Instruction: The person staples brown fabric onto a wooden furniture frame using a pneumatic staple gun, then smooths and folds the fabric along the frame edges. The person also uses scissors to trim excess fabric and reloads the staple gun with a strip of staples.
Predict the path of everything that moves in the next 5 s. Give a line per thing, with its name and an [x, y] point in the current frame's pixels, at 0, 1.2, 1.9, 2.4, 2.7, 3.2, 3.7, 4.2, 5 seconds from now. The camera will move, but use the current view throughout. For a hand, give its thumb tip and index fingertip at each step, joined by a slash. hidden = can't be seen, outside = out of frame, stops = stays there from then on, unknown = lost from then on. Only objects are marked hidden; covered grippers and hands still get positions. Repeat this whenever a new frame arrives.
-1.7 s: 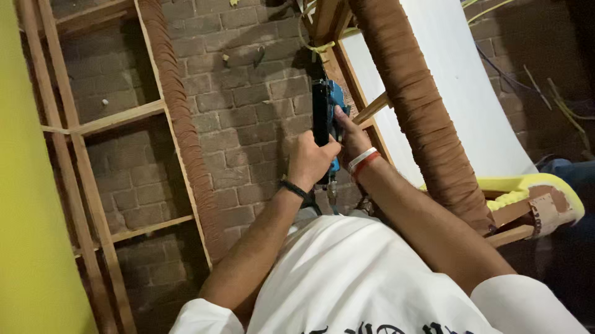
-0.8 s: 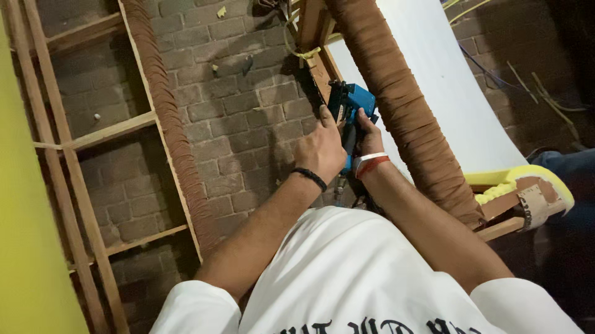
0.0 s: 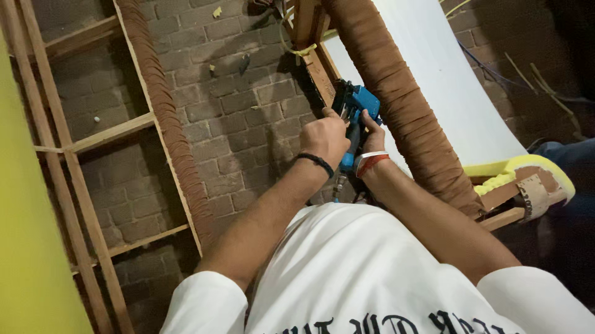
blue pneumatic staple gun: [354, 116] [422, 128] [390, 131] [410, 121] [412, 125] [413, 139] [411, 137] [396, 110] [377, 119]
silver strip of staples: hidden hidden [432, 97] [429, 92] hidden hidden hidden [418, 131] [380, 113]
blue air hose: hidden [430, 231] [502, 220] [512, 214] [512, 207] [502, 204] [492, 207] [488, 209] [480, 226]
left hand: [342, 138]/[323, 109] [414, 178]/[409, 140] [388, 186]/[368, 153] [403, 182]/[382, 145] [405, 178]/[390, 139] [402, 189]/[390, 148] [391, 191]/[383, 150] [380, 169]/[368, 129] [377, 182]/[358, 149]
right hand: [365, 106]/[345, 115] [439, 100]/[417, 108] [426, 111]/[422, 99] [436, 93]/[427, 84] [430, 87]/[421, 83] [439, 105]/[427, 103] [433, 101]/[423, 101] [418, 116]/[416, 110] [387, 134]/[371, 109]

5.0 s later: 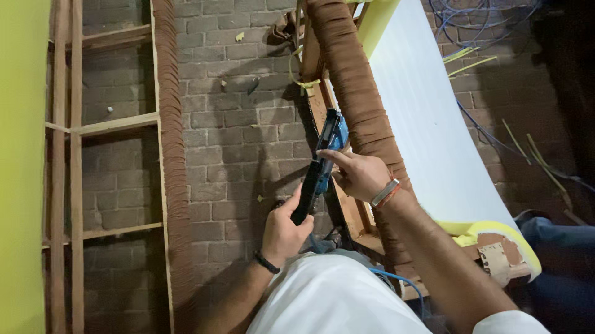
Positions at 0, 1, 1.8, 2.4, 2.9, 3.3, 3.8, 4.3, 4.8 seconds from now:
blue pneumatic staple gun: [324, 158] [349, 183] [363, 191] [362, 184] [372, 166] [349, 157] [364, 164] [381, 179] [406, 192]
silver strip of staples: [328, 153] [357, 166] [380, 171] [370, 174] hidden hidden hidden hidden hidden
blue air hose: [398, 279] [389, 283] [395, 284] [383, 280] [324, 242] [310, 241] [323, 247] [348, 265] [357, 272]
left hand: [311, 216]/[301, 181] [327, 243]/[324, 204] [345, 246]/[342, 208] [334, 232]/[337, 196] [329, 214]/[338, 183] [308, 153]/[318, 158] [334, 156]/[343, 175] [356, 167]/[361, 199] [373, 191]/[380, 202]
right hand: [334, 174]/[320, 147] [353, 178]/[351, 186] [366, 183]/[374, 192] [385, 171]/[374, 187] [393, 153]/[375, 151] [356, 152]/[350, 159] [368, 161]/[363, 167] [387, 175]/[383, 177] [416, 188]/[401, 189]

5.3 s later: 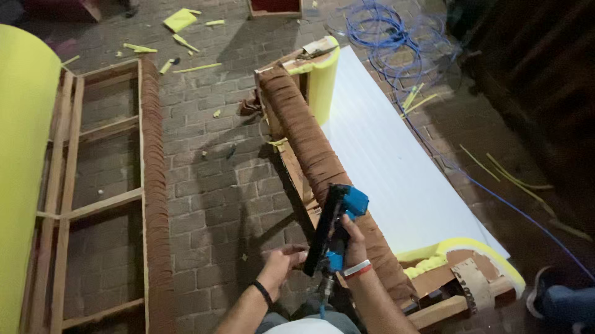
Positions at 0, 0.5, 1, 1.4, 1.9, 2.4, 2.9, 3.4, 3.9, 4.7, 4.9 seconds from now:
blue pneumatic staple gun: [337, 223] [369, 271] outside outside [424, 294] [338, 213] [299, 151] [291, 89] [300, 65] [296, 77] [293, 78]
silver strip of staples: hidden [279, 306] outside outside [283, 326] [227, 249] [209, 185] [207, 113] [227, 57] hidden hidden
blue air hose: [323, 311] outside outside outside outside [315, 295] [274, 212] [266, 141] [257, 97] [249, 99] [247, 99]
left hand: [304, 251]/[308, 251] [267, 295]/[280, 311] outside outside [266, 329]/outside [217, 254]/[221, 252] [203, 186]/[212, 178] [208, 103]/[210, 109] [235, 51]/[238, 54] [266, 55]/[267, 58] [273, 57]/[274, 59]
right hand: [345, 215]/[331, 218] [384, 271]/[375, 273] outside outside [439, 286]/[415, 273] [349, 209]/[335, 202] [306, 144]/[297, 141] [296, 84]/[289, 83] [304, 58]/[301, 63] [298, 71]/[296, 77] [296, 71]/[296, 78]

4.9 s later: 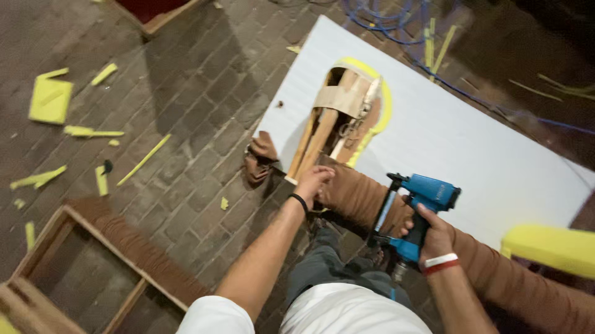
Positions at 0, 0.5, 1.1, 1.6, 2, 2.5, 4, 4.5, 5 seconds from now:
blue pneumatic staple gun: [416, 212] [432, 224] [433, 269] [424, 295] [439, 299] [459, 323] outside outside outside
large metal scissors: [363, 111] [362, 109] [355, 114] [334, 211] [337, 221] [395, 272] outside outside outside
blue air hose: [393, 294] [395, 318] outside outside outside outside outside outside hidden
left hand: [333, 171]/[334, 170] [356, 137]/[348, 123] [352, 136]/[346, 126] [326, 235]/[336, 224] [331, 253]/[340, 236] [394, 319]/[398, 289] outside outside outside
right hand: [419, 205]/[405, 199] [428, 222]/[424, 228] [424, 267]/[421, 275] [400, 315]/[434, 294] [425, 307]/[441, 296] outside/[453, 320] outside outside outside

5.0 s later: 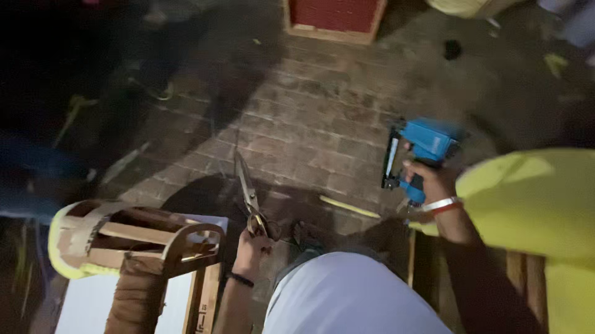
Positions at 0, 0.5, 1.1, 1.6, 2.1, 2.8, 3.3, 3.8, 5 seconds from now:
blue pneumatic staple gun: [418, 156] [261, 91] [274, 167] [407, 200] [508, 167] [547, 185] [547, 180] stops
large metal scissors: [252, 204] [206, 197] [362, 268] [520, 207] [575, 143] outside [579, 181] outside outside
blue air hose: hidden hidden hidden [324, 144] hidden hidden [400, 151] stops
left hand: [266, 239]/[264, 232] [246, 213]/[236, 208] [378, 226]/[360, 246] [496, 176]/[491, 196] [538, 121]/[539, 141] [577, 136]/[581, 146] [576, 153]/[584, 167] outside [593, 156]/[590, 167]
right hand: [405, 163]/[409, 155] [270, 111]/[273, 109] [280, 166]/[274, 165] [386, 180]/[380, 208] [459, 158]/[478, 177] [511, 173]/[521, 191] [507, 158]/[496, 166] [514, 152]/[502, 160] [571, 145]/[565, 152]

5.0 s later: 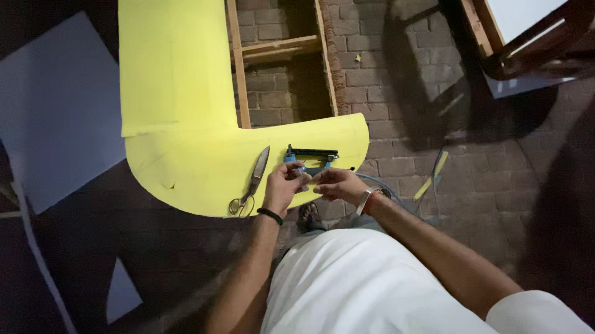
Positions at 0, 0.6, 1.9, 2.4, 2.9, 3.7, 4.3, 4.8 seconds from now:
blue pneumatic staple gun: [309, 160] [309, 160] [309, 160] [309, 160] [309, 160] [309, 160] [307, 166] [317, 171]
silver strip of staples: [308, 177] [332, 187] [423, 188] [421, 178] [426, 173] [366, 185] hidden hidden
blue air hose: [383, 186] [383, 186] [383, 186] [383, 186] [383, 186] [383, 186] [380, 190] [475, 245]
left hand: [307, 174]/[304, 166] [332, 174]/[334, 179] [420, 180]/[416, 174] [422, 172]/[424, 169] [426, 179]/[426, 159] [363, 183]/[365, 181] [277, 204]/[282, 202] [285, 194]/[289, 194]
right hand: [318, 187]/[317, 183] [337, 197]/[331, 191] [436, 185]/[428, 184] [422, 175]/[424, 180] [434, 174]/[428, 161] [366, 183]/[364, 187] [307, 190]/[303, 163] [318, 174]/[326, 159]

